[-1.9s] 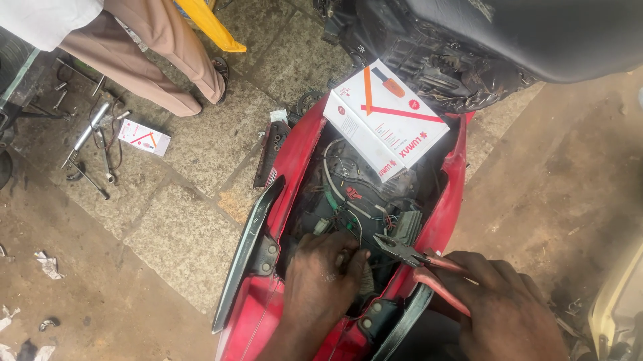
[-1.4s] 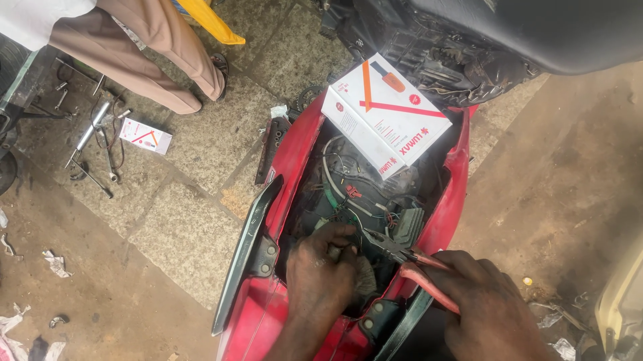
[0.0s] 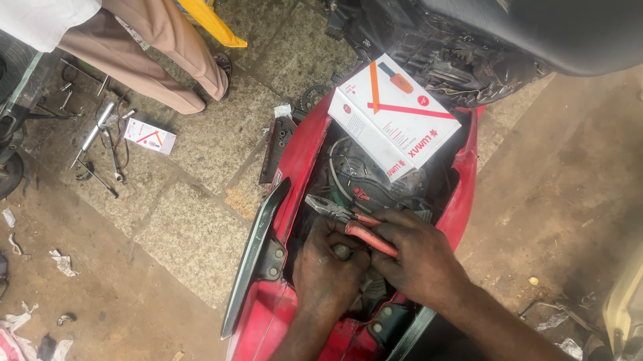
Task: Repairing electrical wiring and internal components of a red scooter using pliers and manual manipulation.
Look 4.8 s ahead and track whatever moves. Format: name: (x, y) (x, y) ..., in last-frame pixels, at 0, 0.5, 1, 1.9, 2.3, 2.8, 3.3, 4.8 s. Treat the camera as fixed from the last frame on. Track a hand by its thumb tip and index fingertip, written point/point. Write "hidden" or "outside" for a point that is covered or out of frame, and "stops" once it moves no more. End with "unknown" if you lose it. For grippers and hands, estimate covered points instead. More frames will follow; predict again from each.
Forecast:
red-handled pliers: (354, 222) (357, 218) (360, 226) (436, 252) (370, 234) (361, 229) (361, 226) (361, 214)
left hand: (361, 253)/(348, 232) (365, 245)/(361, 248) (360, 242)/(360, 244) (364, 250)/(358, 236) (360, 257)/(350, 241) (361, 263)/(346, 252) (364, 256)/(345, 254) (344, 255)/(346, 244)
right hand: (377, 257)/(362, 218) (378, 250)/(366, 224) (381, 256)/(370, 229) (466, 304)/(439, 260) (387, 262)/(377, 231) (376, 262)/(361, 231) (378, 257)/(373, 236) (379, 250)/(378, 230)

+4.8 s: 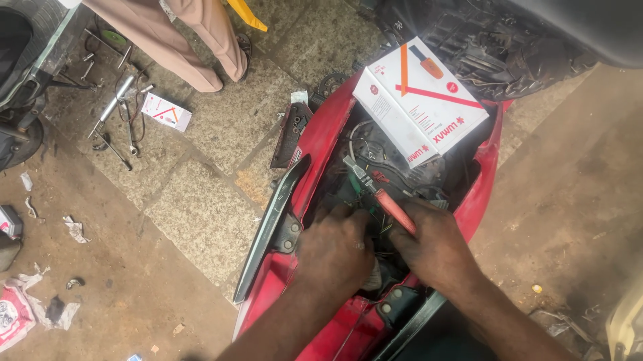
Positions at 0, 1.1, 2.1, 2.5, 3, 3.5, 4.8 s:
red-handled pliers: (380, 193) (371, 205) (371, 197) (368, 190) (359, 192) stops
thin electrical wire: hidden hidden (376, 217) (374, 209) (367, 204) (373, 210) (367, 205)
left hand: (359, 233)/(361, 222) (375, 222)/(369, 219) (357, 233)/(368, 222) (354, 230)/(361, 220) (352, 221)/(354, 216) (370, 228)/(361, 222) (355, 215)/(357, 216)
right hand: (394, 231)/(395, 212) (384, 233)/(380, 217) (398, 222)/(387, 207) (403, 206)/(397, 181) (379, 231)/(370, 207) (386, 230)/(375, 217) (363, 233)/(367, 214)

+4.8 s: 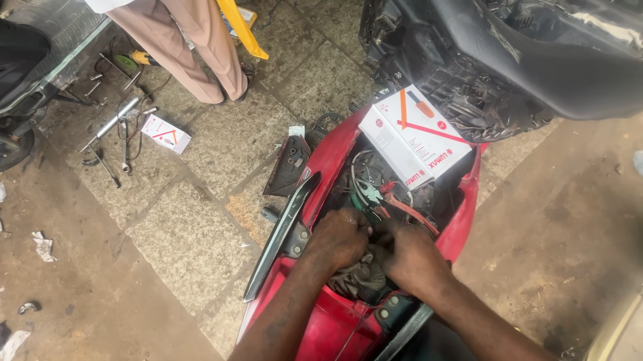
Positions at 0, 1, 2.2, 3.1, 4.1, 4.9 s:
left hand: (367, 232)/(368, 233) (381, 246)/(377, 241) (370, 234)/(379, 227) (379, 253)/(373, 246) (371, 239)/(370, 235) (371, 233)/(365, 233)
right hand: (374, 248)/(376, 232) (394, 244)/(389, 237) (382, 244)/(380, 235) (445, 255)/(428, 241) (386, 245)/(386, 224) (388, 255)/(392, 248)

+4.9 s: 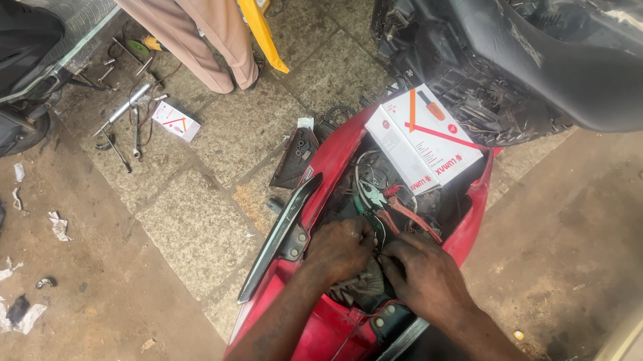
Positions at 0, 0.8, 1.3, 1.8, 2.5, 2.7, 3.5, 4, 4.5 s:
red-handled pliers: (390, 209) (389, 201) (425, 205) (521, 141) (405, 177) (396, 171) (386, 196) (389, 205) (385, 204)
dirty grey rag: (362, 286) hidden hidden (423, 248) hidden hidden hidden hidden hidden
thin electrical wire: (382, 235) (372, 237) (372, 237) (372, 237) (363, 221) (362, 210) (361, 221) (367, 218) (362, 222)
left hand: (370, 241)/(365, 241) (371, 258)/(369, 253) (374, 270)/(360, 253) (430, 262)/(417, 253) (376, 278)/(352, 272) (367, 275)/(353, 272) (364, 282)/(356, 276) stops
right hand: (386, 267)/(391, 259) (400, 228)/(407, 212) (462, 263)/(436, 236) (519, 177)/(504, 182) (474, 223)/(410, 189) (455, 205)/(397, 187) (423, 198)/(392, 192) (421, 203)/(396, 200) (443, 202)/(425, 204)

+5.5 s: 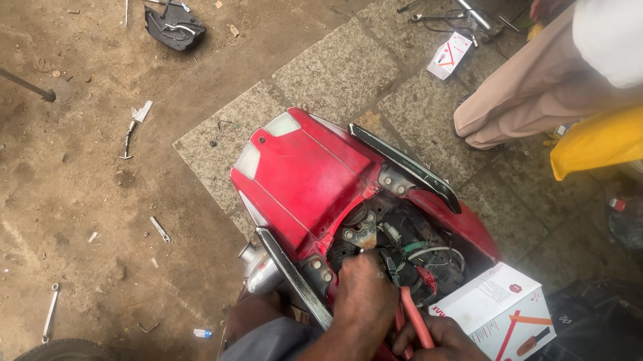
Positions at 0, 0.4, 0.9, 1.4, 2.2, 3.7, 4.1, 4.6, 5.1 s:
red-handled pliers: (404, 294) (400, 293) (393, 297) (440, 290) (394, 289) (404, 304) (395, 298) (394, 292) (396, 292)
thin electrical wire: (392, 269) (396, 265) (396, 266) (398, 263) (400, 266) (406, 271) (407, 270) (403, 266) (403, 261)
left hand: (386, 274)/(386, 270) (385, 284)/(387, 277) (385, 275)/(385, 274) (379, 265)/(383, 263) (390, 267)/(390, 268) (388, 265)/(396, 255) (392, 257)/(396, 256) (392, 259)/(396, 258) (390, 260)/(388, 258)
right hand: (423, 359)/(400, 329) (419, 354)/(394, 300) (398, 359)/(390, 338) (423, 355)/(430, 312) (403, 358)/(388, 321) (401, 360)/(393, 321) (395, 352)/(382, 298) (399, 337)/(386, 306) (398, 348)/(386, 325)

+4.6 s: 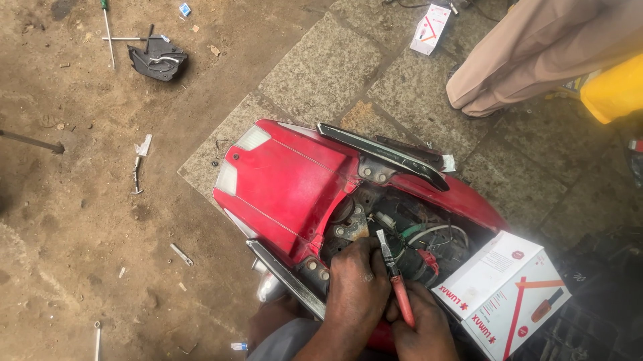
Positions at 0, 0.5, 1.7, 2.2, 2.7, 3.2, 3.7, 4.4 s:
red-handled pliers: (397, 280) (400, 279) (401, 281) (465, 260) (308, 145) (297, 169) stops
left hand: (376, 249)/(381, 247) (376, 251)/(375, 248) (376, 264)/(373, 257) (363, 258)/(363, 249) (363, 293)/(365, 283) (368, 254)/(370, 238) (364, 249)/(364, 236) (374, 246)/(368, 237)
right hand: (404, 324)/(388, 295) (406, 334)/(392, 314) (398, 335)/(387, 297) (439, 309)/(452, 258) (292, 177)/(306, 145) (402, 267)/(414, 248) (390, 261)/(393, 249) (389, 258)/(393, 249)

